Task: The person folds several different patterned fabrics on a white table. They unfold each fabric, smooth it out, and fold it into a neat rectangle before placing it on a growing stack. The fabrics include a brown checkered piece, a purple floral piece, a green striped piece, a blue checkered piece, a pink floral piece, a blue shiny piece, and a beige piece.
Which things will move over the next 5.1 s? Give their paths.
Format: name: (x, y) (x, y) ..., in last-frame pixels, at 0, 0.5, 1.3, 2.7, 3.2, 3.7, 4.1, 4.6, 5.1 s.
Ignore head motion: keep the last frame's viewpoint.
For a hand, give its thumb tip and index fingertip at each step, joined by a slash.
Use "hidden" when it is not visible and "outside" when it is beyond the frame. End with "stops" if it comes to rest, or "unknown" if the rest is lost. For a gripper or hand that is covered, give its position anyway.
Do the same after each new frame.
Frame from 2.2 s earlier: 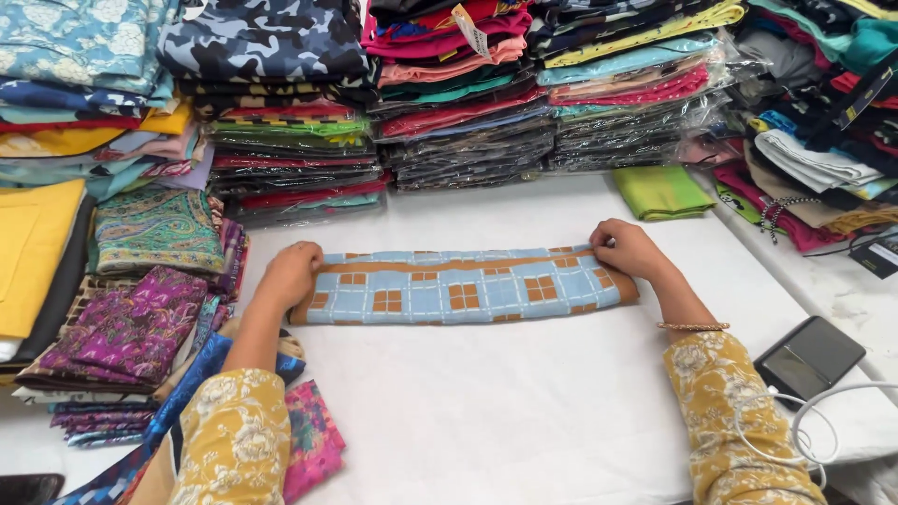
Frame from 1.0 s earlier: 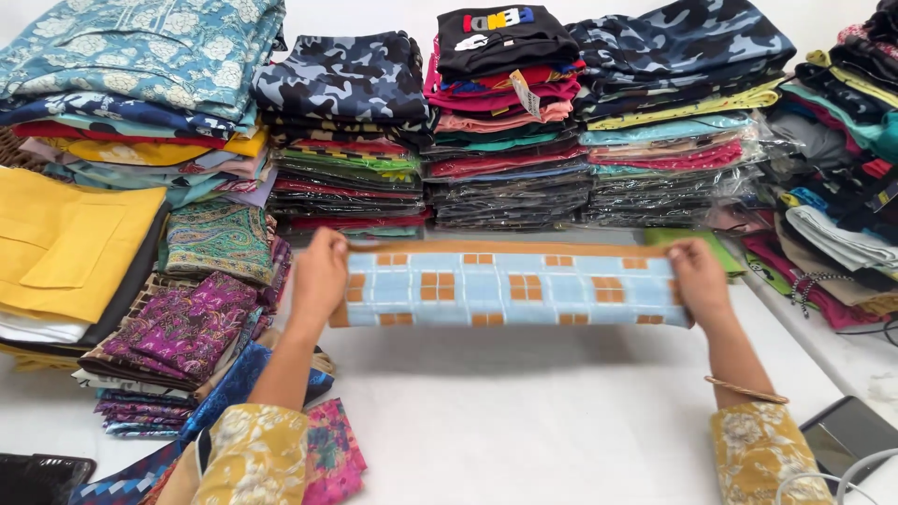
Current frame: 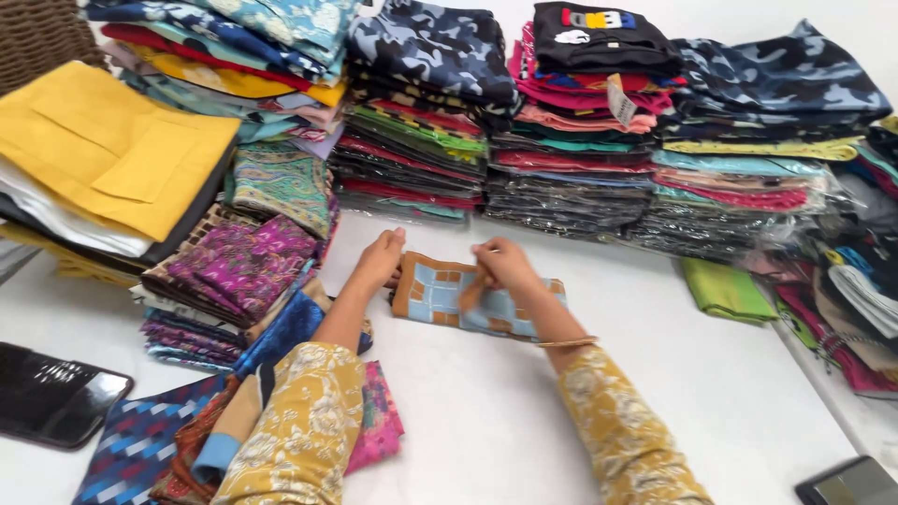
light blue and brown checkered cloth: (470, 297) (467, 296) (428, 284) (707, 252) (716, 258) (738, 260) (743, 274) stops
pink floral cloth: (379, 414) (379, 414) (379, 414) (379, 414) (379, 414) (379, 414) (379, 414) (358, 406) (367, 420)
left hand: (400, 231)/(402, 247) (409, 236)/(403, 241) (406, 232)/(407, 233) (491, 312)/(493, 280) (497, 305)/(497, 277) (498, 304)/(497, 276) (489, 294)/(494, 289) (383, 373)/(389, 359) (375, 411)/(402, 398)
right hand: (475, 247)/(479, 254) (503, 234)/(501, 239) (448, 247)/(455, 244) (723, 236)/(731, 233) (741, 257)/(750, 250) (697, 253)/(708, 250) (561, 278)/(557, 260) (539, 297)/(531, 276) (545, 294)/(538, 272)

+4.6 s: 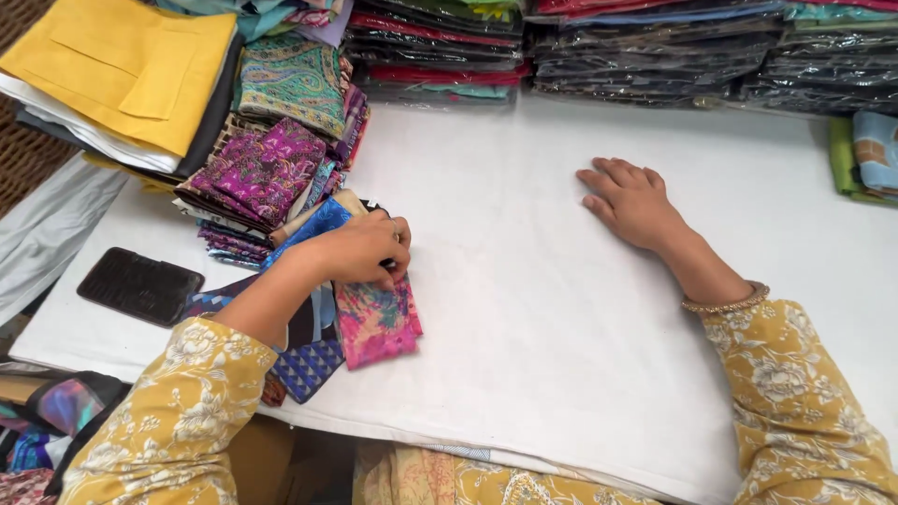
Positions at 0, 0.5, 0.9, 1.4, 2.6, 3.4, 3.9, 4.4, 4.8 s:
pink floral cloth: (377, 317) (384, 331) (497, 215) (619, 220) (619, 203) (618, 77) (557, 209) (561, 215) (567, 214)
left hand: (394, 288)/(402, 275) (381, 325)/(412, 313) (508, 161)/(525, 149) (581, 155)/(590, 151) (396, 144)/(410, 137) (413, 88)/(419, 79) (425, 227)/(438, 229) (451, 167)/(450, 167) (462, 168)/(461, 147)
right hand: (590, 201)/(584, 174) (598, 196)/(593, 169) (612, 159)/(601, 129) (660, 157)/(666, 136) (819, 217)/(819, 177) (835, 104)/(835, 81) (734, 218)/(729, 208) (679, 188)/(682, 186) (666, 174)/(678, 150)

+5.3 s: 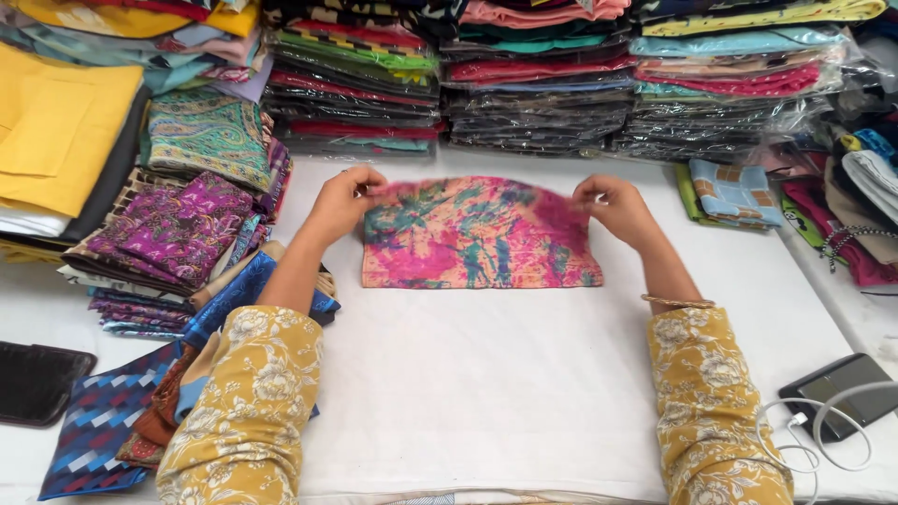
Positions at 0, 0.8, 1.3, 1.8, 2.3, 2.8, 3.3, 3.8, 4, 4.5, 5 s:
pink floral cloth: (480, 236) (481, 252) (499, 235) (475, 236) (424, 225) (443, 224) (457, 226) (489, 216) (507, 207) (464, 170) (469, 218)
left hand: (373, 201)/(378, 189) (381, 233)/(384, 222) (433, 221)/(440, 196) (450, 228)/(463, 218) (369, 171)/(374, 171) (418, 222)/(421, 193) (423, 226)/(423, 190) (462, 219)/(472, 153) (459, 217)/(493, 198) (425, 159)/(437, 152) (445, 208)/(458, 181)
right hand: (580, 206)/(577, 198) (577, 242)/(575, 227) (581, 231)/(577, 220) (489, 183)/(487, 158) (424, 167)/(422, 154) (476, 205)/(478, 183) (484, 188)/(485, 166) (508, 173)/(503, 129) (532, 151)/(532, 109) (438, 231)/(426, 217) (482, 198)/(488, 161)

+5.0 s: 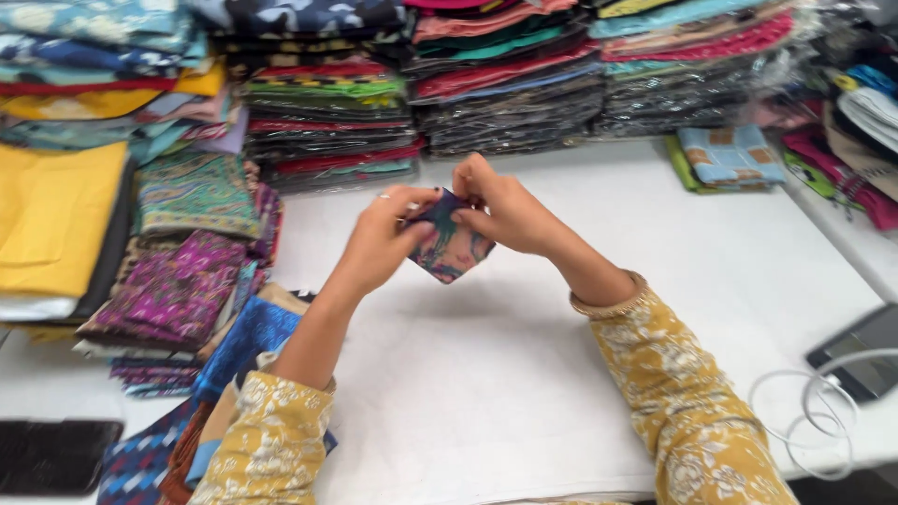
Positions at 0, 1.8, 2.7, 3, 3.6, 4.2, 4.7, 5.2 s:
pink floral cloth: (449, 238) hidden (735, 162) stops
shiny blue cloth: (253, 337) (323, 296) (478, 324) (619, 208) (542, 280) (462, 245) (455, 228) (440, 224)
beige and brown scarf: (285, 299) (321, 330) (428, 336) (394, 329) (280, 311) stops
left hand: (430, 231)/(437, 202) (310, 256)/(325, 246) (452, 293)/(466, 266) (336, 324)/(333, 320) (495, 263)/(495, 203) (389, 217)/(390, 216) (384, 231)/(400, 213) (386, 237)/(381, 208)
right hand: (462, 215)/(462, 180) (717, 102)/(716, 83) (512, 244)/(485, 229) (648, 129)/(657, 139) (529, 222)/(545, 222) (517, 216)/(517, 211) (526, 187)/(527, 174) (503, 212)/(516, 203)

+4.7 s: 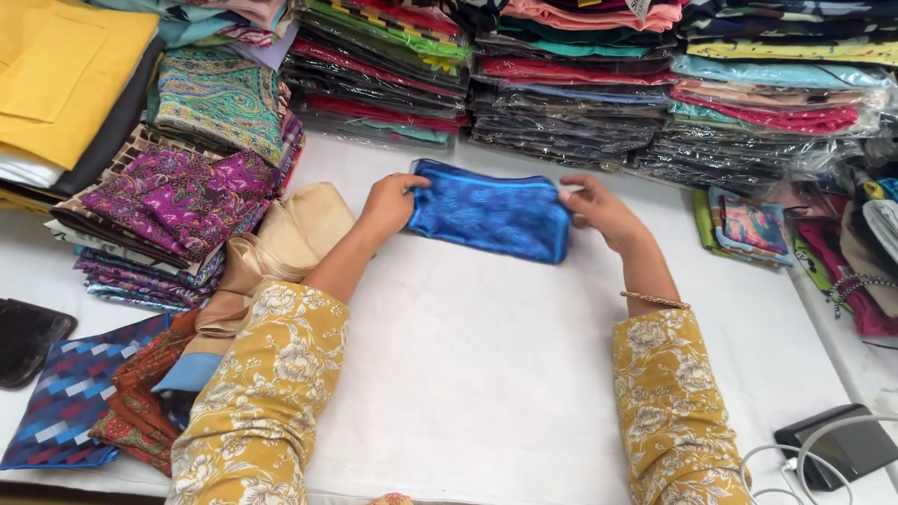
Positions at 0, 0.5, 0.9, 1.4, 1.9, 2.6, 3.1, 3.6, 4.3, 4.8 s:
shiny blue cloth: (488, 213) (470, 205) (499, 212) (476, 217) (516, 208) (759, 216) (757, 219) (759, 207) (780, 232) (832, 253)
beige and brown scarf: (288, 241) (288, 241) (288, 241) (288, 241) (288, 241) (288, 241) (288, 241) (288, 241) (288, 241) (337, 242)
left hand: (412, 197)/(432, 183) (411, 203)/(413, 173) (450, 229)/(452, 189) (447, 202)/(443, 172) (455, 224)/(464, 186) (373, 139)/(369, 96) (317, 210)/(320, 188) (311, 199)/(315, 178) (278, 170)/(287, 164) (363, 166)/(362, 158)
right hand: (564, 193)/(565, 181) (528, 211)/(542, 206) (577, 187)/(582, 180) (526, 174)/(513, 173) (500, 204)/(516, 169) (726, 233)/(772, 230) (744, 241)/(788, 224) (754, 220)/(803, 204) (711, 200)/(728, 192) (612, 184)/(613, 180)

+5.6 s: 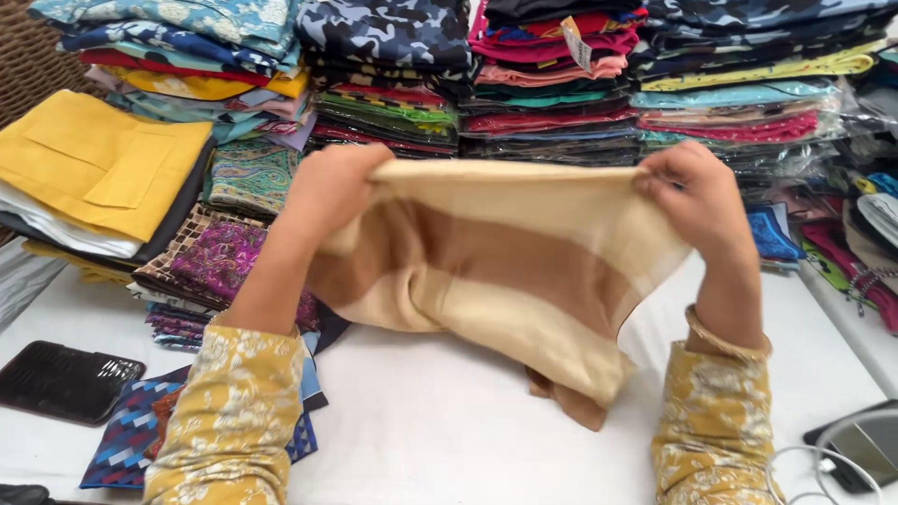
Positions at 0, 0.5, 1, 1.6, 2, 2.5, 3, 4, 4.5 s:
beige and brown scarf: (498, 260) (557, 121) (522, 251) (480, 316) (467, 322) (474, 323) (480, 337) (481, 341) (486, 347)
left hand: (373, 177)/(386, 162) (340, 45)/(361, 2) (332, 248)/(384, 249) (413, 267)/(434, 233) (379, 216)/(366, 200) (420, 200)/(414, 173) (491, 239)/(533, 202) (508, 247)/(512, 235) (540, 263)/(539, 218)
right hand: (634, 191)/(638, 174) outside (755, 336)/(716, 311) (728, 331)/(680, 293) (626, 237)/(626, 225) (608, 236)/(622, 219) (519, 240)/(514, 217) (583, 208)/(583, 200) (543, 235)/(541, 223)

